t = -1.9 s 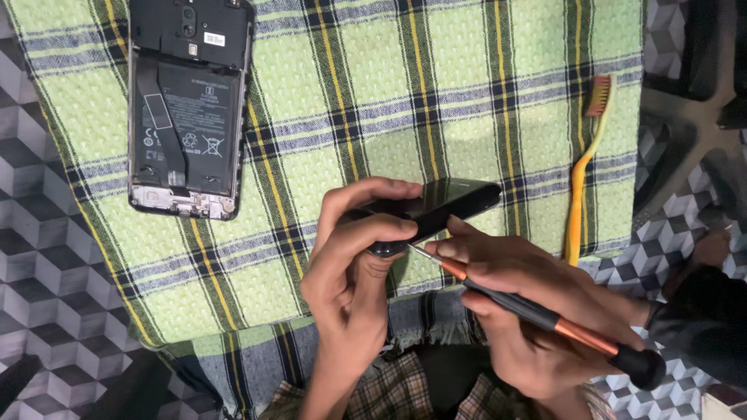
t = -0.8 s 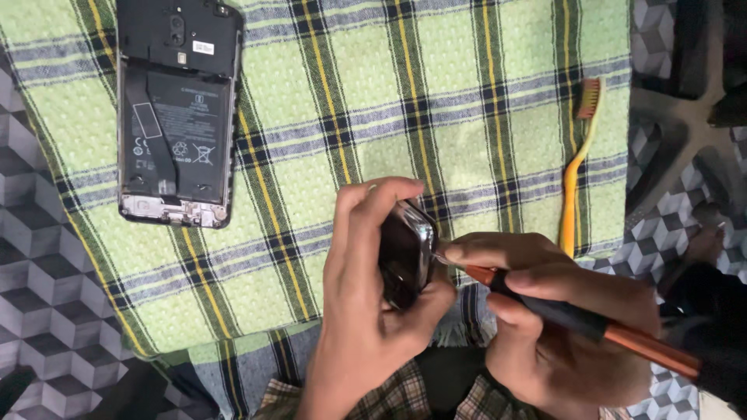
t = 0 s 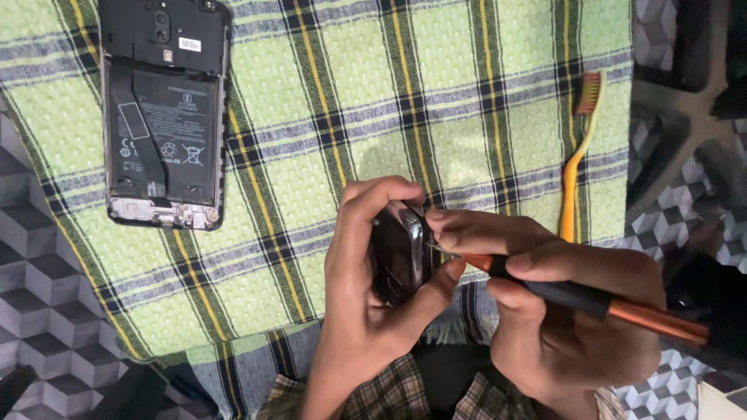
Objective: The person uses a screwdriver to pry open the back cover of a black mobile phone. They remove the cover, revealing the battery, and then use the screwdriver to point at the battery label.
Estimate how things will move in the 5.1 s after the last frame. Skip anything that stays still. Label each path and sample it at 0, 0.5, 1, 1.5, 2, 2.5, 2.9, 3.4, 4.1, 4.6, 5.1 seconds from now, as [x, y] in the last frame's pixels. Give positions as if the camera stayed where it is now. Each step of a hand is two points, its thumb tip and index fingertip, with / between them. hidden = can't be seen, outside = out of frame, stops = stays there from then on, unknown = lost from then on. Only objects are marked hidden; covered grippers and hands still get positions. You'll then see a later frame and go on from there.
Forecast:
small glossy black mobile phone: [400, 252] [411, 255] [426, 251] [410, 259] [410, 255] [415, 250] [417, 253] [420, 264] [448, 293] [365, 305] [397, 295]
orange and black screwdriver: [572, 295] [582, 300] [622, 287] [618, 330] [608, 355] [579, 350] [640, 332] [628, 328] [656, 246] [444, 312] [466, 334]
left hand: [454, 264]/[410, 192] [443, 267]/[422, 203] [434, 263]/[457, 214] [460, 256]/[447, 225] [487, 262]/[453, 226] [475, 262]/[446, 222] [479, 258]/[427, 194] [498, 275]/[439, 224] [485, 276]/[463, 262] [418, 344]/[379, 277] [409, 350]/[411, 312]
right hand: [510, 267]/[502, 244] [520, 274]/[533, 247] [556, 273]/[576, 261] [538, 287]/[570, 268] [539, 315]/[570, 300] [550, 313]/[491, 280] [621, 345]/[584, 287] [647, 345]/[574, 272] [604, 273]/[598, 250] [398, 318]/[407, 249] [420, 277]/[422, 249]

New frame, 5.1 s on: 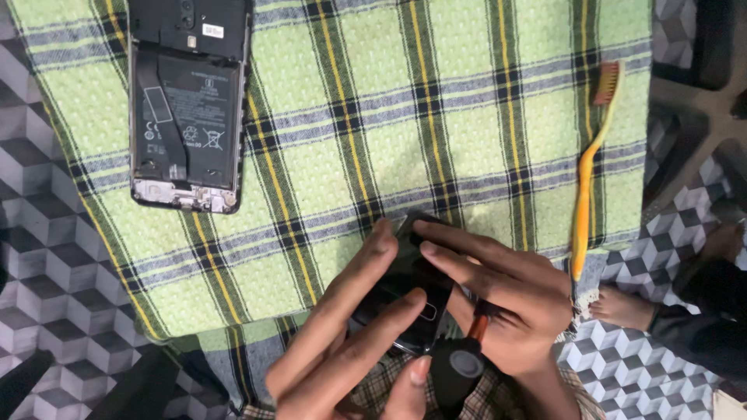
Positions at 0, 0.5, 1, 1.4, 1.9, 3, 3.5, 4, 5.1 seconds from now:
small glossy black mobile phone: [406, 286] [401, 283] [411, 278] [450, 254] [458, 259] [413, 235] [406, 237] [398, 237] [419, 240]
orange and black screwdriver: [476, 327] [469, 319] [481, 311] [489, 203] [492, 206] [480, 199] [482, 197] [500, 221] [521, 221]
left hand: [418, 340]/[420, 302] [409, 338]/[401, 297] [427, 337]/[366, 265] [476, 324]/[424, 229] [477, 325]/[478, 288] [377, 271]/[362, 212] [370, 265]/[355, 230] [378, 265]/[341, 214] [319, 289]/[353, 238]
right hand: [430, 268]/[432, 240] [439, 278]/[429, 242] [437, 291]/[441, 244] [443, 255]/[426, 192] [467, 286]/[432, 207] [436, 286]/[420, 206] [435, 299]/[415, 206] [449, 267]/[447, 197] [469, 264]/[462, 197]

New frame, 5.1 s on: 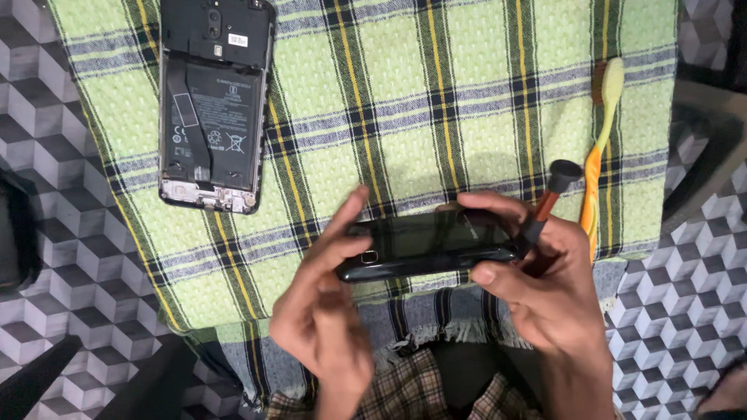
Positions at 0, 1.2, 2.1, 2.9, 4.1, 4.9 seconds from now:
small glossy black mobile phone: [427, 245] [441, 250] [428, 244] [450, 265] [450, 269] [407, 245]
orange and black screwdriver: [531, 231] [539, 229] [534, 233] [554, 227] [548, 229] [527, 265]
left hand: [327, 286]/[363, 240] [364, 308]/[362, 270] [343, 294]/[362, 265] [355, 315]/[348, 292] [402, 346]/[386, 289] [383, 272]/[318, 185]
right hand: [476, 271]/[473, 205] [498, 270]/[480, 198] [480, 279]/[472, 202] [517, 278]/[486, 204] [513, 277]/[479, 207] [451, 292]/[461, 215]

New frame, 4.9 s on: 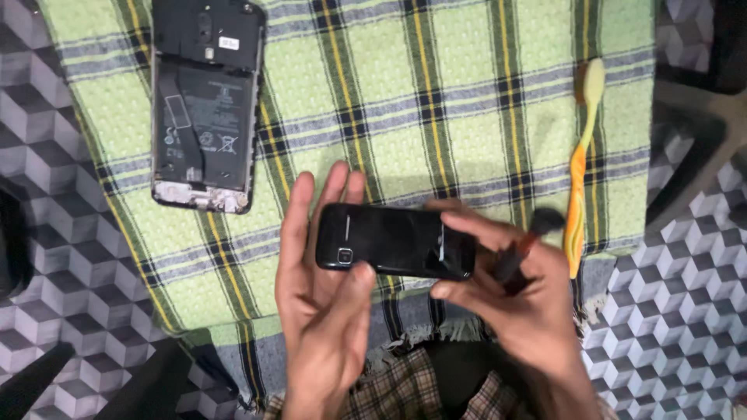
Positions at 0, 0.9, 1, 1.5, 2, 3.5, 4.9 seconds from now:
small glossy black mobile phone: [396, 240] [425, 243] [425, 249] [393, 247] [376, 269] [373, 244] [367, 259]
orange and black screwdriver: [514, 259] [541, 310] [542, 331] [546, 319] [514, 404] [544, 373] [542, 298]
left hand: [372, 266]/[307, 181] [410, 265]/[366, 167] [404, 265]/[364, 168] [370, 296]/[381, 167] [287, 251]/[373, 186] [364, 254]/[323, 160] [271, 183]/[345, 177]
right hand: [440, 286]/[449, 211] [473, 297]/[494, 268] [468, 309]/[491, 274] [510, 298]/[471, 278] [500, 406]/[495, 392] [461, 351]/[463, 314] [481, 323]/[477, 283]

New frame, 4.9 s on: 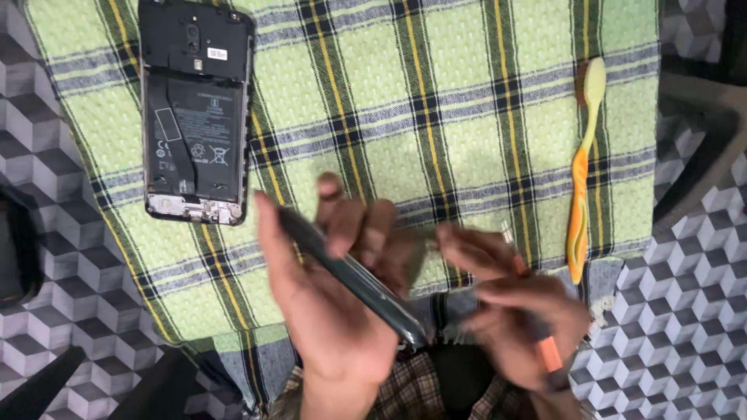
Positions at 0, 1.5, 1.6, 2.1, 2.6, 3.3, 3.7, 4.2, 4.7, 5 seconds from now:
small glossy black mobile phone: [353, 275] [403, 256] [407, 256] [416, 254] [408, 209] [405, 212] [405, 211] [416, 214] [428, 205] [432, 204]
orange and black screwdriver: [533, 313] [482, 326] [484, 330] [517, 309] [490, 288] [477, 292] [474, 295] [476, 297] [476, 303] [480, 309]
left hand: [251, 200]/[326, 193] [385, 354]/[394, 317] [398, 346]/[401, 303] [454, 338]/[425, 336] [386, 288]/[396, 248] [395, 300]/[400, 277] [403, 298]/[396, 275] [417, 289]/[394, 241] [435, 289]/[437, 132] [417, 290]/[448, 139]
right hand: [471, 339]/[467, 297] [397, 343]/[409, 267] [398, 348]/[416, 270] [450, 356]/[447, 270] [419, 294]/[433, 235] [414, 294]/[425, 250] [418, 289]/[425, 251] [419, 298]/[433, 248] [424, 304]/[450, 250] [430, 289]/[444, 249]

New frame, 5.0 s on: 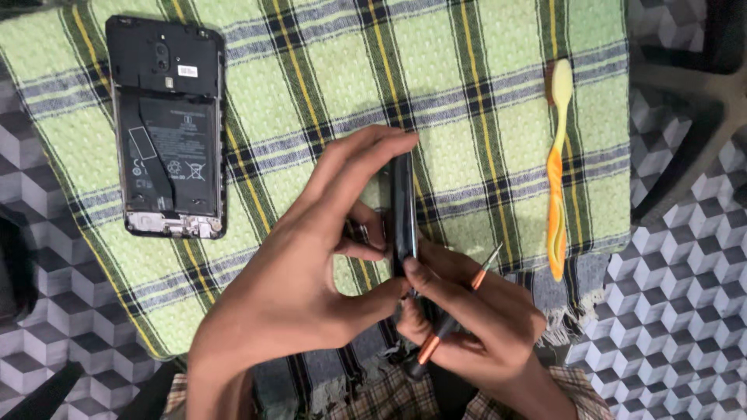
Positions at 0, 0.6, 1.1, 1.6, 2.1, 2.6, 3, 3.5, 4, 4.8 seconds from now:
small glossy black mobile phone: [402, 212] [395, 253] [387, 255] [376, 244] [388, 266] [386, 260] [418, 240] [379, 256] [373, 261] [378, 254]
orange and black screwdriver: [455, 313] [442, 337] [433, 342] [425, 335] [430, 337] [453, 338] [540, 306] [546, 291] [520, 346] [508, 349]
left hand: [391, 296]/[409, 150] [379, 234]/[413, 165] [388, 196]/[401, 172] [372, 178]/[375, 123] [367, 218]/[415, 144] [367, 206]/[392, 147] [390, 204]/[419, 160] [349, 270]/[330, 163] [417, 299]/[315, 155] [436, 299]/[316, 162]
right hand: [408, 294]/[416, 255] [405, 300]/[402, 278] [397, 298]/[390, 286] [386, 304]/[381, 289] [387, 313]/[392, 293] [407, 299]/[409, 289] [485, 294]/[497, 253] [507, 276]/[512, 240] [444, 336]/[449, 295] [436, 333]/[446, 306]

